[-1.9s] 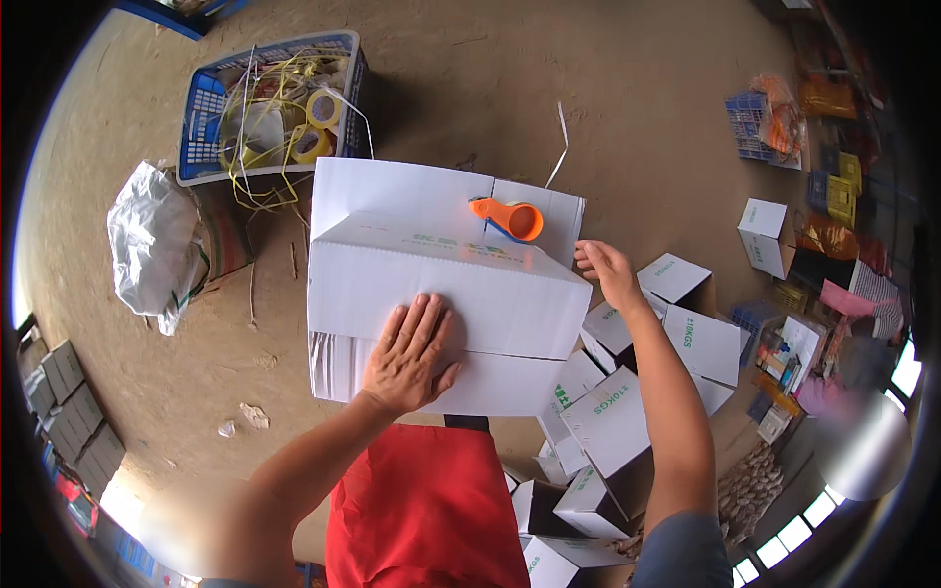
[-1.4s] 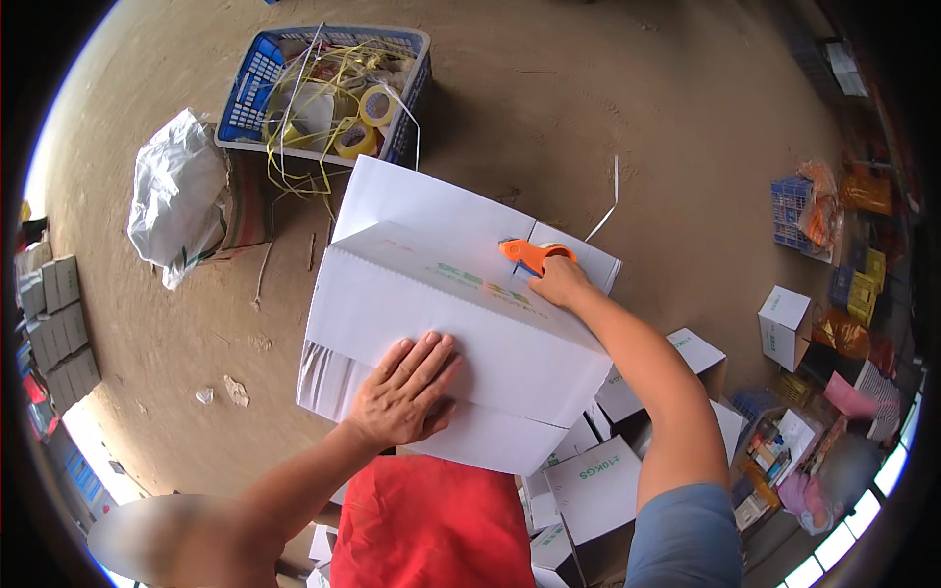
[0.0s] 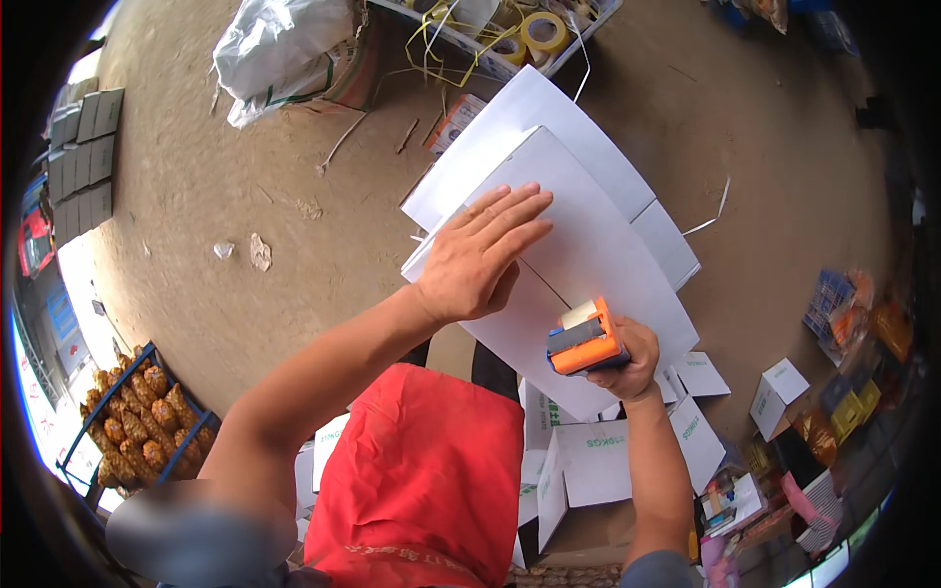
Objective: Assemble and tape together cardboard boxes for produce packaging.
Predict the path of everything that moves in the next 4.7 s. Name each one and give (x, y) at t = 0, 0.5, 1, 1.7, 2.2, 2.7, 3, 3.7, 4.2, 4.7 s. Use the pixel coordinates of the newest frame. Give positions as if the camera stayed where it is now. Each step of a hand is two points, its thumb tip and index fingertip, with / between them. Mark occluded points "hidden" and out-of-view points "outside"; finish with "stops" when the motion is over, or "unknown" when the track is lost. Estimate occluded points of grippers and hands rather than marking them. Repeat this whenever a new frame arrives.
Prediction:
orange and blue tape dispenser: (587, 340) (567, 326) (547, 320) (545, 325) (542, 308) (550, 317) (549, 316) (545, 314) (546, 313) (612, 368)
left hand: (506, 253)/(544, 223) (482, 243)/(513, 187) (520, 291)/(526, 284) (511, 278)/(515, 299) (478, 234)/(479, 251) (410, 163)/(415, 181) (430, 174)/(432, 192) (445, 208)/(447, 194) (477, 284)/(503, 230) (464, 276)/(490, 220)
right hand: (575, 386)/(595, 335) (571, 362)/(570, 316) (582, 363)/(559, 312) (577, 374)/(556, 326) (591, 361)/(552, 288) (579, 361)/(565, 294) (578, 358)/(564, 302) (575, 353)/(561, 299) (564, 350)/(567, 332) (608, 387)/(616, 387)

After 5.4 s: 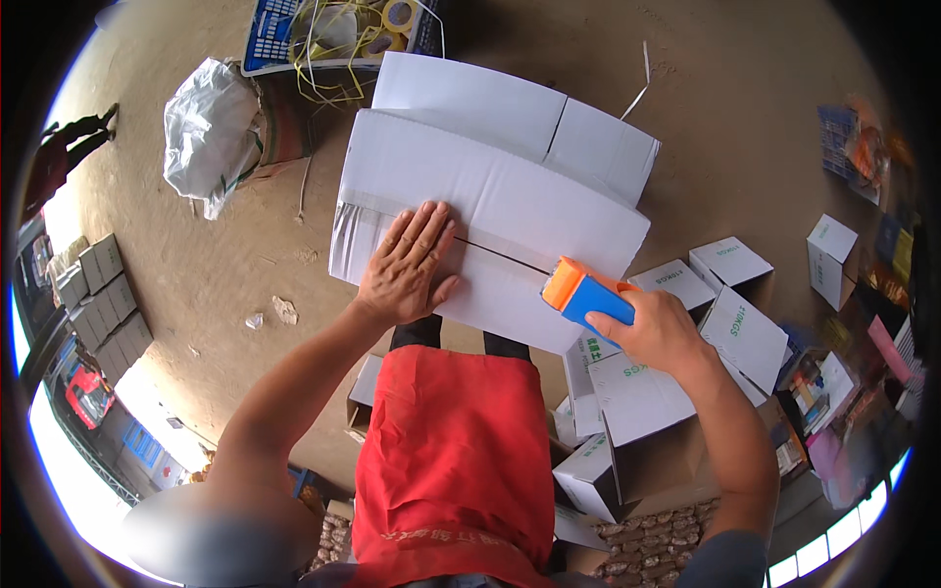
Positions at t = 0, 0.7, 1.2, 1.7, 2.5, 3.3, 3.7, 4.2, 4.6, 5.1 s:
orange and blue tape dispenser: (588, 297) (637, 294) (626, 308) hidden hidden (748, 495) (650, 527) (633, 564) outside outside
white cardboard potato box: (485, 228) (484, 239) (484, 230) (495, 218) (242, 220) (319, 533) (437, 548) (488, 565) outside (496, 578)
left hand: (453, 278)/(447, 221) (433, 270)/(433, 215) (446, 277)/(445, 221) (381, 204)/(370, 172) (102, 253)/(126, 218) unknown
right hand: (595, 318)/(616, 307) (641, 302)/(648, 297) (624, 297)/(644, 333) (604, 225)/(593, 235) (634, 318)/(580, 278) (654, 514)/(654, 482) (606, 529)/(603, 509) (602, 560)/(598, 541) outside outside

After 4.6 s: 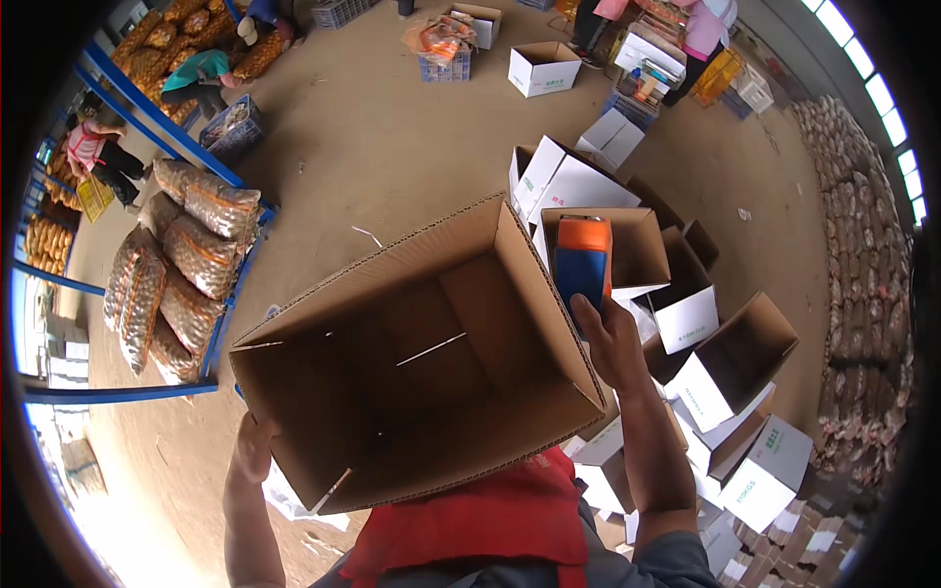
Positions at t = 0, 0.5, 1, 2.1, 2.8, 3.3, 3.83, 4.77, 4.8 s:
orange and blue tape dispenser: (584, 265) (538, 327) (641, 391) (542, 560) (521, 562) outside (512, 583) hidden hidden
white cardboard potato box: (419, 353) (410, 352) (409, 312) (585, 311) (552, 371) (585, 385) (584, 399) stops
white cardboard potato box: (731, 360) (731, 360) (731, 360) (731, 360) (731, 360) (731, 360) (733, 359) (725, 431) (723, 434)
left hand: (273, 421)/(286, 419) (306, 382)/(316, 382) (306, 345)/(313, 337) (536, 327)/(541, 333) (533, 404)/(532, 416) (584, 420)/(574, 420) (707, 389)/(710, 375) (741, 502)/(732, 490) (733, 511)/(726, 499)
right hand: (577, 303)/(575, 310) (504, 379)/(541, 373) (629, 443)/(613, 433) (547, 555)/(535, 552) (521, 559)/(511, 558) outside (514, 582)/(502, 578) (684, 490)/(684, 473) (681, 490)/(680, 474)

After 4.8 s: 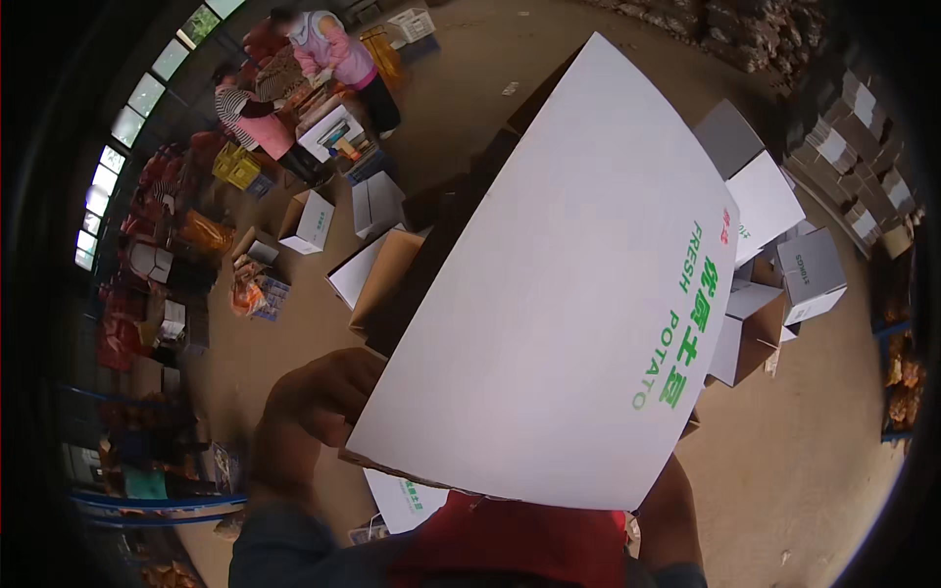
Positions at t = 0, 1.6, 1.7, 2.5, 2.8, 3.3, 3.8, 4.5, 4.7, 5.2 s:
orange and blue tape dispenser: hidden hidden hidden (599, 326) (635, 346) (640, 338) (591, 312) (500, 406) (547, 403) (568, 382)
white cardboard potato box: (544, 287) (586, 270) (586, 269) (374, 205) (312, 157) (325, 238) (350, 292) (357, 283) (404, 284) (448, 278)
left hand: (361, 442)/(386, 427) (359, 333)/(356, 293) (363, 335)/(360, 294) (150, 153)/(180, 121) (125, 250)/(140, 219) (137, 295)/(148, 268) (188, 249)/(198, 236) (276, 152)/(294, 154) (322, 218)/(344, 202) (323, 341)/(342, 327)
right hand: (624, 349)/(604, 340) (651, 324)/(631, 313) (651, 324)/(630, 312) (618, 310)/(592, 306) (659, 338)/(635, 337) (661, 330)/(638, 332) (585, 312)/(566, 316) (490, 376)/(478, 384) (531, 371)/(518, 385) (576, 370)/(555, 375)

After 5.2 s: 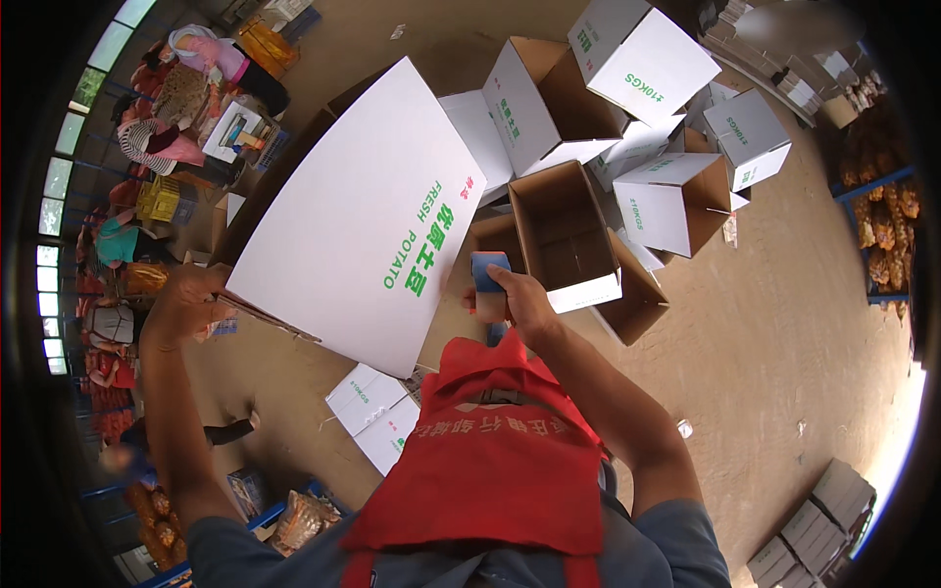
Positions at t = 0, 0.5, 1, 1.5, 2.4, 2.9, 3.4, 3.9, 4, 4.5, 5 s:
orange and blue tape dispenser: (490, 284) (542, 303) (644, 337) (658, 362) (603, 305) (521, 322) (376, 330) (319, 376) (327, 384) (316, 452) (443, 493)
white cardboard potato box: (353, 220) (370, 257) (414, 155) (485, 120) stops
left hand: (227, 313)/(240, 294) (289, 289)/(302, 260) (386, 156)/(397, 125) (445, 336)/(443, 319) (413, 424)/(418, 423) (351, 418)/(361, 420) (347, 383)/(369, 389) (344, 403)/(350, 386) (350, 406)/(358, 392) (342, 461)/(345, 458) (449, 492)/(455, 495)
right hand: (493, 268)/(475, 280) (553, 292)/(536, 300) (661, 330)/(641, 328) (657, 353)/(647, 360) (599, 307)/(593, 316) (514, 326)/(515, 334) (378, 326)/(387, 348) (328, 389)/(344, 391) (338, 399)/(352, 399) (350, 409)/(354, 406) (371, 411)/(374, 393)

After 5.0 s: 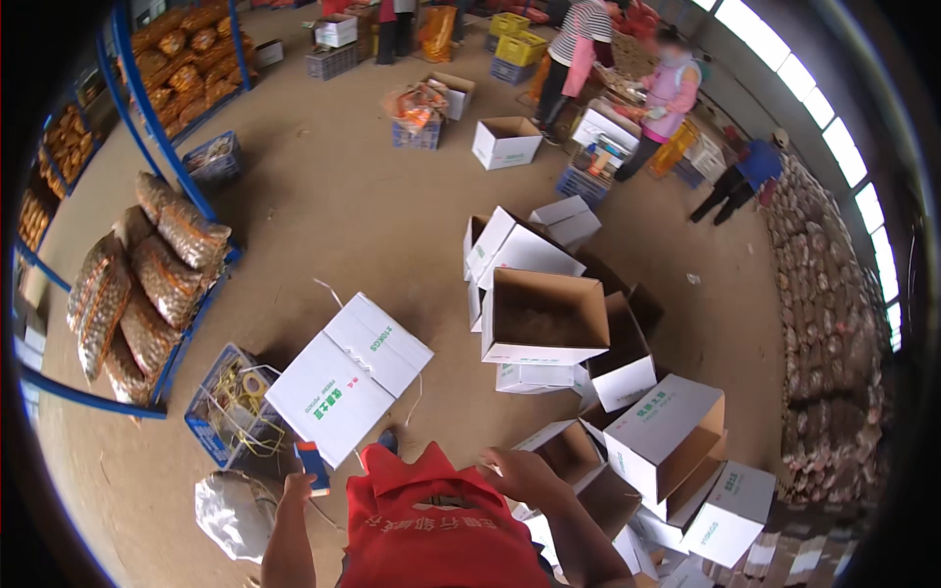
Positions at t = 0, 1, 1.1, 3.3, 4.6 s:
orange and blue tape dispenser: (312, 467) (325, 421) (325, 425) (332, 433) (298, 485)
left hand: (316, 475)/(315, 480) (327, 433)/(325, 438) (328, 435)/(326, 440) (335, 444)/(329, 451) (300, 489)/(301, 499)
right hand: (484, 467)/(489, 454) (539, 511)/(524, 504) (583, 569)/(558, 547) (761, 571)/(743, 566) (448, 492)/(437, 485)

